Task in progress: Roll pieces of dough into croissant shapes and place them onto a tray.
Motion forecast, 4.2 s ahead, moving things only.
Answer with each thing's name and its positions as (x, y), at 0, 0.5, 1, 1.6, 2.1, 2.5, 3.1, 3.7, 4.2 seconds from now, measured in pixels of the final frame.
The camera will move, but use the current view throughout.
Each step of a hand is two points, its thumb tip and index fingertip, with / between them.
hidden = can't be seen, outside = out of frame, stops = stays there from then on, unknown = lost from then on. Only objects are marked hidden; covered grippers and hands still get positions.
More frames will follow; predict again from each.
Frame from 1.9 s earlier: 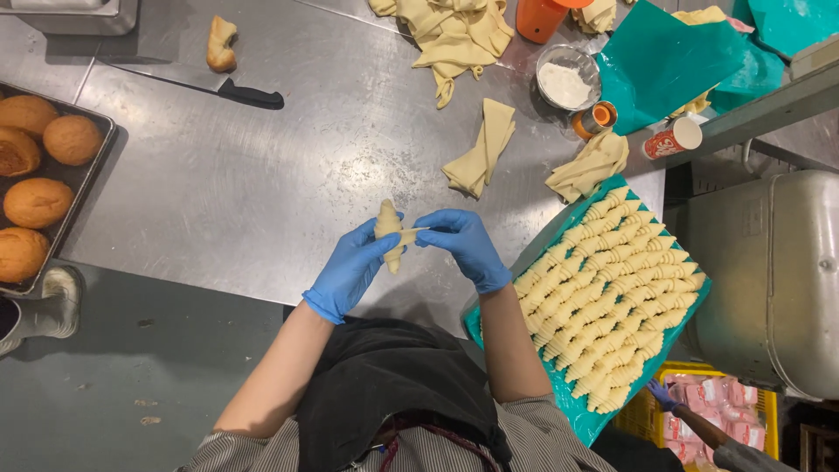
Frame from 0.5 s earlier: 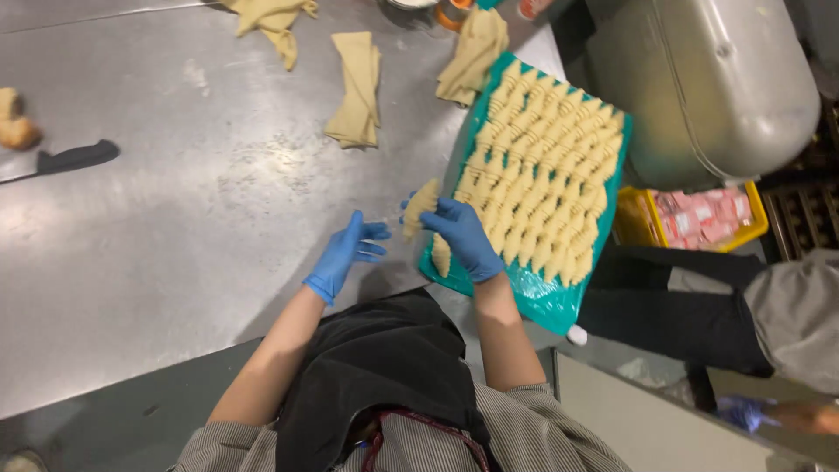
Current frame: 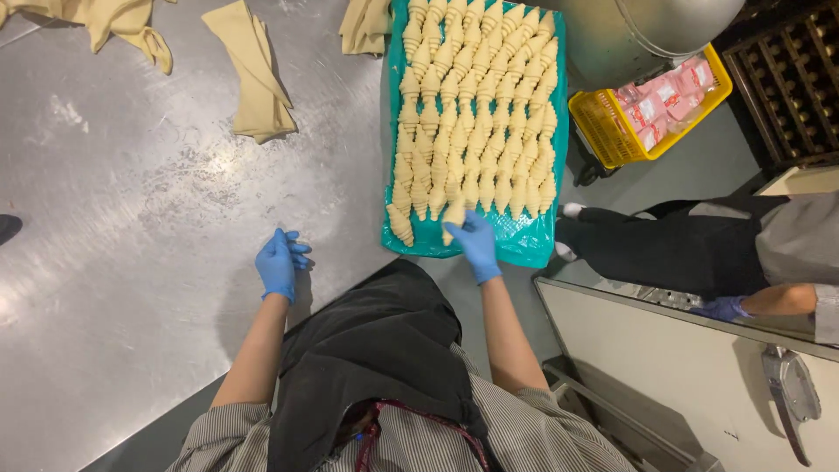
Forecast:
rolled raw croissant: (454, 216) (424, 225) hidden hidden (435, 244) stops
triangle of raw dough: (252, 68) (252, 68) (252, 68) (235, 52) (97, 29) (222, 265) (236, 308) (261, 324) (241, 344)
triangle of raw dough: hidden hidden hidden hidden hidden hidden (314, 240) (271, 44) (304, 78)
left hand: (279, 230)/(298, 235) (284, 236)/(301, 244) (301, 243)/(317, 255) (301, 243)/(314, 256) (274, 212)/(207, 193) (267, 243)/(279, 231) (282, 274)/(281, 264) (297, 311)/(295, 307) (298, 312)/(309, 294)
right hand: (446, 225)/(449, 214) (423, 214)/(435, 200) (297, 109)/(315, 89) (277, 34)/(281, 22) (226, 32)/(218, 10) (278, 268)/(260, 245) (285, 258)/(275, 249) (251, 55)/(234, 32) (285, 288)/(279, 301)

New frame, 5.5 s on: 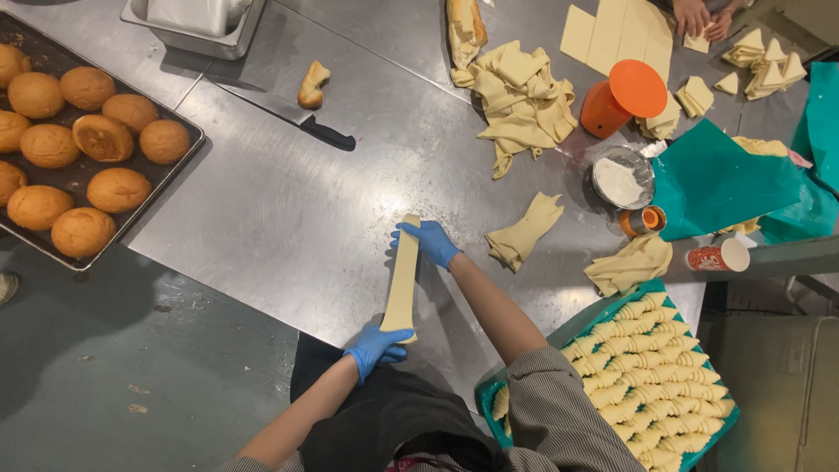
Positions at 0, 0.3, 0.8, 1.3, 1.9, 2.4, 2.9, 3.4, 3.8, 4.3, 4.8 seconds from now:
triangle of raw dough: (402, 283) (406, 274) (407, 276) (407, 272) (405, 279) (404, 271) (406, 273) (407, 277) (407, 276) (403, 272) (401, 266)
left hand: (410, 331)/(407, 335) (409, 338)/(407, 342) (416, 337)/(412, 342) (417, 339)/(414, 344) (418, 338)/(414, 346) (414, 350)/(410, 356) (401, 341)/(400, 335) (389, 339)/(390, 335) (392, 349)/(401, 337) (402, 334)/(402, 307) (392, 338)/(401, 315)
right hand: (402, 226)/(397, 229) (411, 188)/(405, 191) (409, 178)/(405, 178) (405, 168)/(401, 175) (407, 167)/(418, 150) (421, 317)/(421, 301) (408, 340)/(408, 330) (417, 341)/(423, 333) (415, 347)/(412, 334) (411, 336)/(411, 309) (412, 328)/(408, 311)

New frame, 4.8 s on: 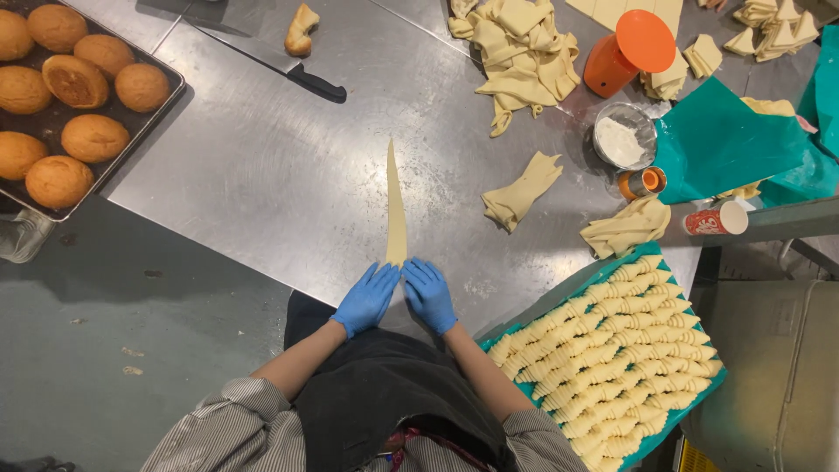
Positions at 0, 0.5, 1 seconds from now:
left hand: (385, 296)/(395, 272) (385, 288)/(398, 266) (401, 248)/(407, 240)
right hand: (406, 285)/(402, 268) (415, 265)/(413, 250) (424, 261)/(424, 247)

